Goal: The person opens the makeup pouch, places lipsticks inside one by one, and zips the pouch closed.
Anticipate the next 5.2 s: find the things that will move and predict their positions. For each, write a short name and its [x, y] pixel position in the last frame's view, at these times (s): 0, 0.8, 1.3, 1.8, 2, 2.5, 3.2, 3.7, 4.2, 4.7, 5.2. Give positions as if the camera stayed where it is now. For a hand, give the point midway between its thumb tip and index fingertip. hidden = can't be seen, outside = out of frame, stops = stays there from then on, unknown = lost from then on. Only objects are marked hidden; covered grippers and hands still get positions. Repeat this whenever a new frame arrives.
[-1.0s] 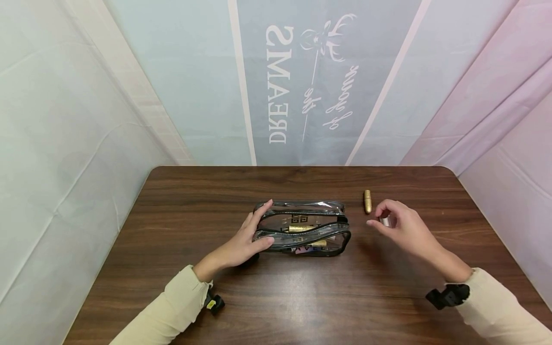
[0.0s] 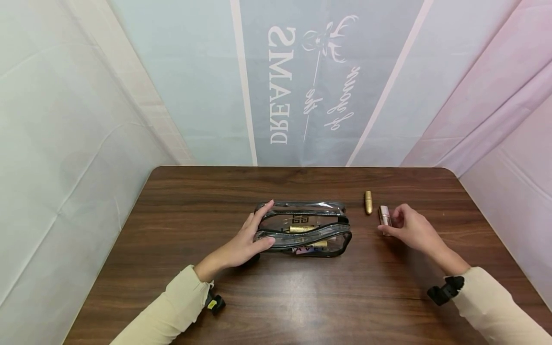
silver-pink square lipstick: [385, 217] [394, 218] [397, 218] [388, 219] [382, 220] [372, 216] [367, 210] [363, 210] [345, 211] [325, 213] [311, 218]
right hand: [394, 225] [406, 224] [410, 222] [398, 222] [391, 223] [380, 220] [376, 216] [372, 216] [354, 216] [335, 218] [320, 222]

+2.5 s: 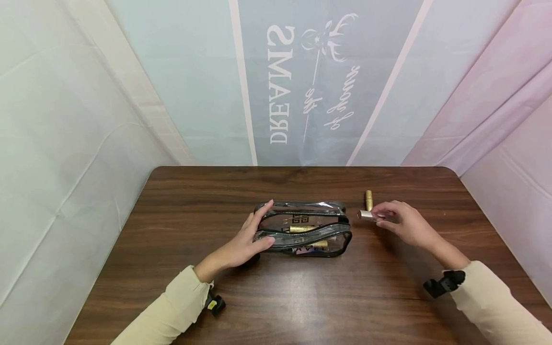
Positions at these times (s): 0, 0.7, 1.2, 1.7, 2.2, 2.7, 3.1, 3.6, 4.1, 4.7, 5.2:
silver-pink square lipstick: [372, 216] [367, 210] [362, 210] [344, 211] [324, 212] [310, 217] [308, 217] hidden hidden hidden hidden
right hand: [381, 220] [377, 216] [372, 216] [354, 216] [335, 218] [319, 222] [318, 221] [317, 220] [317, 221] [320, 219] [328, 218]

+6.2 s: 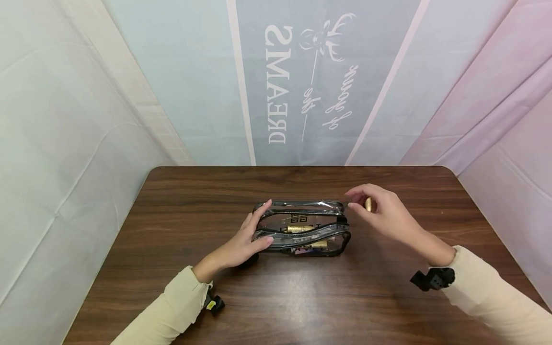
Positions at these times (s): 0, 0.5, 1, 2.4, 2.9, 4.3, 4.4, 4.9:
gold bullet-shaped lipstick: [368, 203] [368, 203] [367, 200] [359, 201] [351, 200] [345, 193] stops
right hand: [354, 202] [366, 196] [373, 201] [369, 204] [359, 202] [353, 198] stops

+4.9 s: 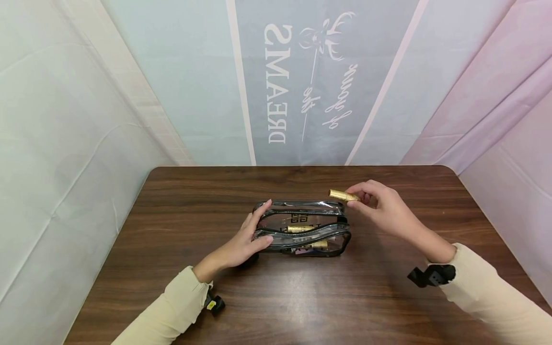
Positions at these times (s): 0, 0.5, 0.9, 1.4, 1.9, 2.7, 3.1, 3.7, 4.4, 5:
gold bullet-shaped lipstick: [344, 196] [332, 206] [321, 210] [309, 217] [307, 220] [305, 226] stops
right hand: [353, 201] [341, 210] [330, 214] [317, 220] [316, 221] [317, 217] [328, 211] [354, 206] [352, 233] [350, 231]

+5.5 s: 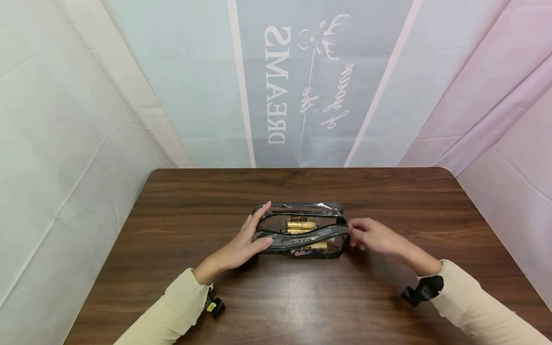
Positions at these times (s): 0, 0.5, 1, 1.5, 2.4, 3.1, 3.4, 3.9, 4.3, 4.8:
right hand: [356, 236] [361, 229] [362, 227] [362, 227] [363, 218] [351, 215] [345, 217] [342, 218] [335, 219] [325, 219]

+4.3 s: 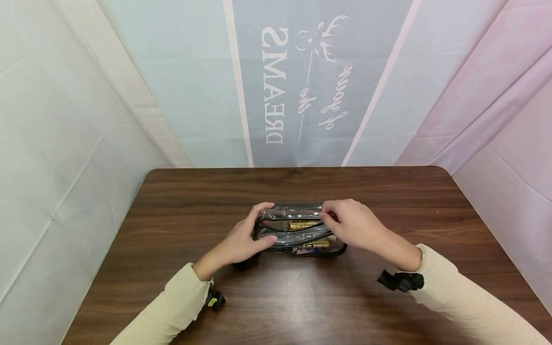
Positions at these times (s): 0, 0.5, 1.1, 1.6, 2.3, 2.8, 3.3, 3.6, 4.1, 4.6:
left hand: [278, 222] [278, 221] [278, 221] [279, 222] [280, 223] [283, 224] [304, 225] [321, 225] stops
right hand: [329, 222] [319, 221] [307, 221] [321, 217] [336, 220] stops

